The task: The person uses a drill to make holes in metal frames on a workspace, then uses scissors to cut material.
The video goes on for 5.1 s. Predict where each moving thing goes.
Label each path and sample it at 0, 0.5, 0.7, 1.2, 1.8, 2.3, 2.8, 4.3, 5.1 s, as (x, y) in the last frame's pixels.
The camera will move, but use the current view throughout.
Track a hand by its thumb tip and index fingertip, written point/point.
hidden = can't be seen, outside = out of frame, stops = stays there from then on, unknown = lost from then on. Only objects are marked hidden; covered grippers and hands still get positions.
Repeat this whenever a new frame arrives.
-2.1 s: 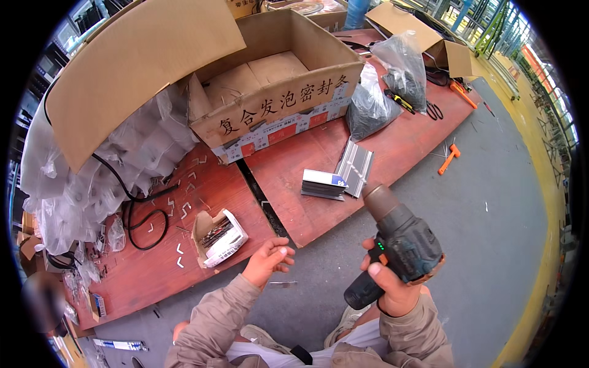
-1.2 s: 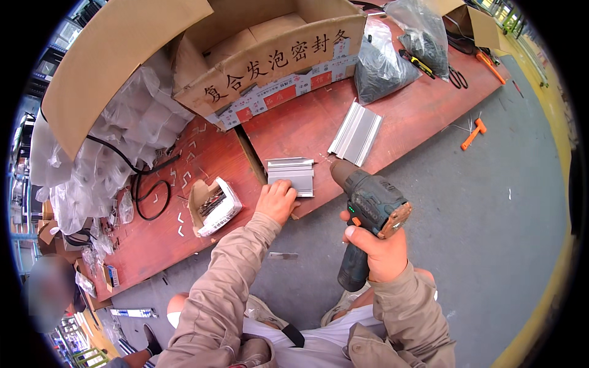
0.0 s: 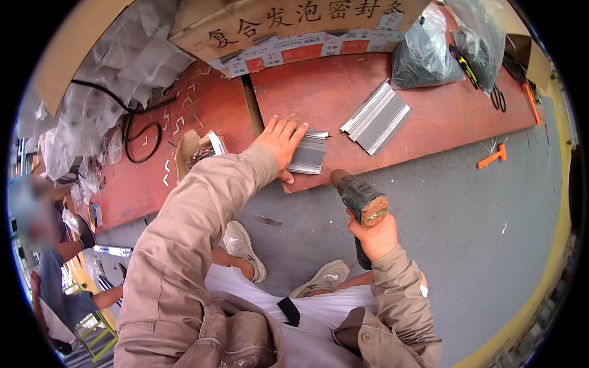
cordless drill: (361, 198) (336, 220) (333, 219) (329, 216) (323, 215) (325, 215) (322, 212) (318, 204) (317, 200)
short gray aluminum profile: (305, 152) (287, 148) (275, 149) (277, 148) (275, 140) (272, 131) (275, 129) (255, 129) (269, 126)
brass-colored twist drill bit: (326, 168) (314, 182) (307, 183) (304, 181) (303, 178) (304, 180) (303, 175) (292, 172) (294, 169)
left hand: (283, 178)/(295, 125) (281, 188)/(294, 139) (274, 188)/(285, 141) (274, 187)/(289, 140) (273, 183)/(288, 136) (272, 179)/(285, 134) (269, 180)/(286, 132) (267, 179)/(277, 129) (270, 175)/(281, 129)
right hand: (340, 218)/(344, 209) (312, 231)/(320, 227) (311, 235)/(313, 222) (309, 234)/(313, 224) (308, 234)/(318, 206) (313, 234)/(316, 206) (311, 230)/(315, 199) (307, 221)/(313, 195) (310, 216)/(318, 188)

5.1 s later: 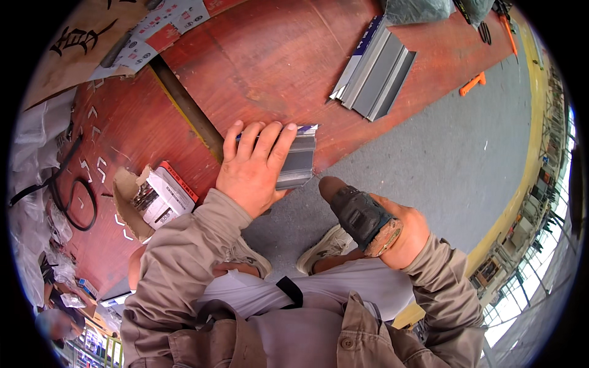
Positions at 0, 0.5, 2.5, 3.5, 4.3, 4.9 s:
cordless drill: (362, 216) (372, 229) (376, 182) (379, 196) (414, 262) (392, 279)
short gray aluminum profile: (292, 156) (293, 155) (297, 155) (301, 158) (293, 126) (303, 154)
brass-colored twist drill bit: (316, 176) (322, 186) (324, 139) (332, 151) (400, 210) (369, 240)
left hand: (279, 187)/(284, 127) (282, 189)/(288, 130) (281, 186)/(288, 126) (283, 191)/(296, 131) (276, 146)/(252, 112) (312, 217)/(302, 195)
right hand: (359, 239)/(356, 197) (370, 238)/(365, 200) (366, 209)/(367, 173) (379, 217)/(381, 175) (384, 275)/(401, 246) (356, 297)/(368, 275)

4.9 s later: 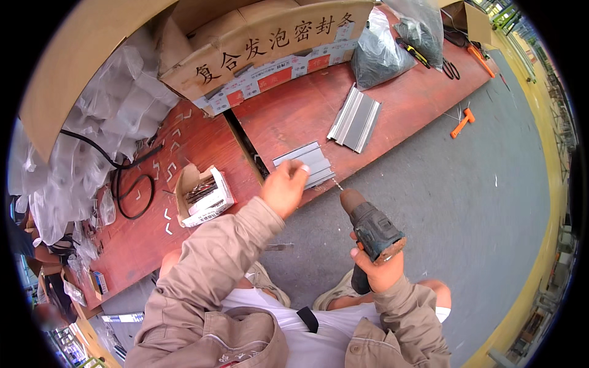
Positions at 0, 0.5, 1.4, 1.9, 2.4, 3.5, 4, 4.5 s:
cordless drill: (373, 232) (308, 263) (292, 253) (287, 248) (285, 241) (286, 235) (292, 236) (291, 240)
brass-colored twist drill bit: (338, 185) (268, 207) hidden hidden hidden hidden hidden hidden
left hand: (300, 174)/(298, 172) (274, 198)/(291, 195) (189, 197)/(187, 196) (185, 199)/(188, 193) (178, 200)/(184, 196) (193, 198)/(194, 194) (193, 186)/(195, 182) (205, 186)/(203, 183)
right hand: (343, 253)/(349, 228) (294, 289)/(308, 237) (275, 281)/(285, 234) (274, 271)/(278, 229) (274, 261)/(277, 224) (276, 259)/(278, 224) (280, 262)/(283, 227) (280, 264)/(286, 226)

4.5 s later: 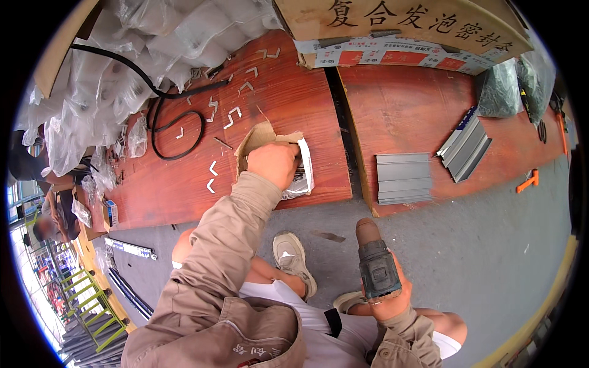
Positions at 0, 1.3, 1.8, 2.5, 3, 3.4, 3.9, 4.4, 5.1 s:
cordless drill: (376, 265) (382, 266) (379, 265) (378, 261) (378, 263) (379, 269) (414, 286) (446, 305) (445, 308)
silver twist drill bit: (224, 143) (224, 143) (224, 143) (224, 143) (224, 143) (217, 141) (368, 216) (431, 265) (439, 263)
left hand: (288, 163)/(285, 157) (275, 185)/(287, 173) (280, 166)/(280, 163) (279, 164)/(281, 159) (219, 143)/(217, 132) (211, 147)/(206, 139) (351, 223)/(359, 210) (424, 261)/(428, 251) (438, 262)/(442, 237)
right hand: (354, 285)/(377, 247) (360, 287)/(381, 249) (360, 285)/(379, 248) (360, 282)/(376, 249) (360, 284)/(377, 248) (360, 290)/(379, 253) (385, 307)/(397, 280) (423, 320)/(427, 290) (423, 320)/(431, 294)

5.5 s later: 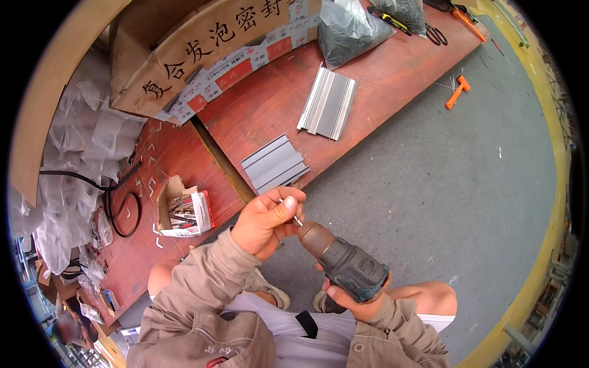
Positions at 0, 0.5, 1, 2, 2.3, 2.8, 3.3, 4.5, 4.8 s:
cordless drill: (350, 265) (324, 270) (321, 277) (371, 221) (354, 199) (336, 181) (341, 180) (329, 171) (326, 172)
short gray aluminum profile: (274, 165) (274, 165) (274, 165) (281, 158) (290, 165) stops
silver twist drill bit: (294, 215) (294, 214) (294, 197) (330, 166) (306, 172) (294, 170) (299, 169) (293, 165) (292, 165)
left hand: (283, 202)/(295, 197) (275, 189)/(296, 204) (286, 191)/(303, 204) (280, 187)/(254, 139) (281, 189)/(263, 141) stops
right hand: (320, 287)/(320, 256) (303, 300)/(326, 238) (311, 286)/(327, 241) (348, 251)/(354, 220) (345, 232)/(345, 210) (332, 208)/(328, 196) (335, 211)/(334, 198) (329, 201)/(318, 187) (326, 202)/(317, 184)

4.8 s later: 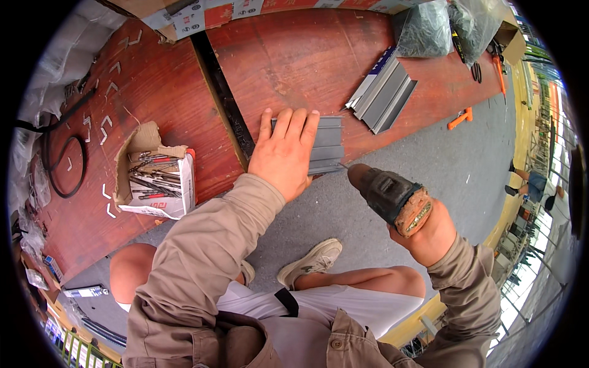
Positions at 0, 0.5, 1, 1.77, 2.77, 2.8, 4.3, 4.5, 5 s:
cordless drill: (391, 197) (388, 195) (382, 198) (416, 225) (388, 215) (388, 215) (368, 220) stops
short gray aluminum profile: (318, 145) (317, 145) (316, 144) (311, 162) (300, 164) (301, 163) (302, 156) stops
silver twist drill bit: (343, 166) (342, 164) (339, 164) (369, 172) (343, 176) (343, 175) (332, 168) stops
left hand: (300, 172)/(304, 114) (299, 171)/(303, 114) (299, 171)/(305, 113) (273, 173)/(322, 135) (258, 158)/(316, 136) (258, 157)/(316, 136) (258, 157)/(316, 130) stops
right hand: (382, 227)/(379, 206) (382, 223)/(377, 197) (378, 221)/(379, 183) (386, 247)/(390, 232) (373, 238)/(373, 222) (373, 238)/(373, 222) (348, 250)/(366, 202) (354, 246)/(364, 198) (350, 245)/(364, 191)

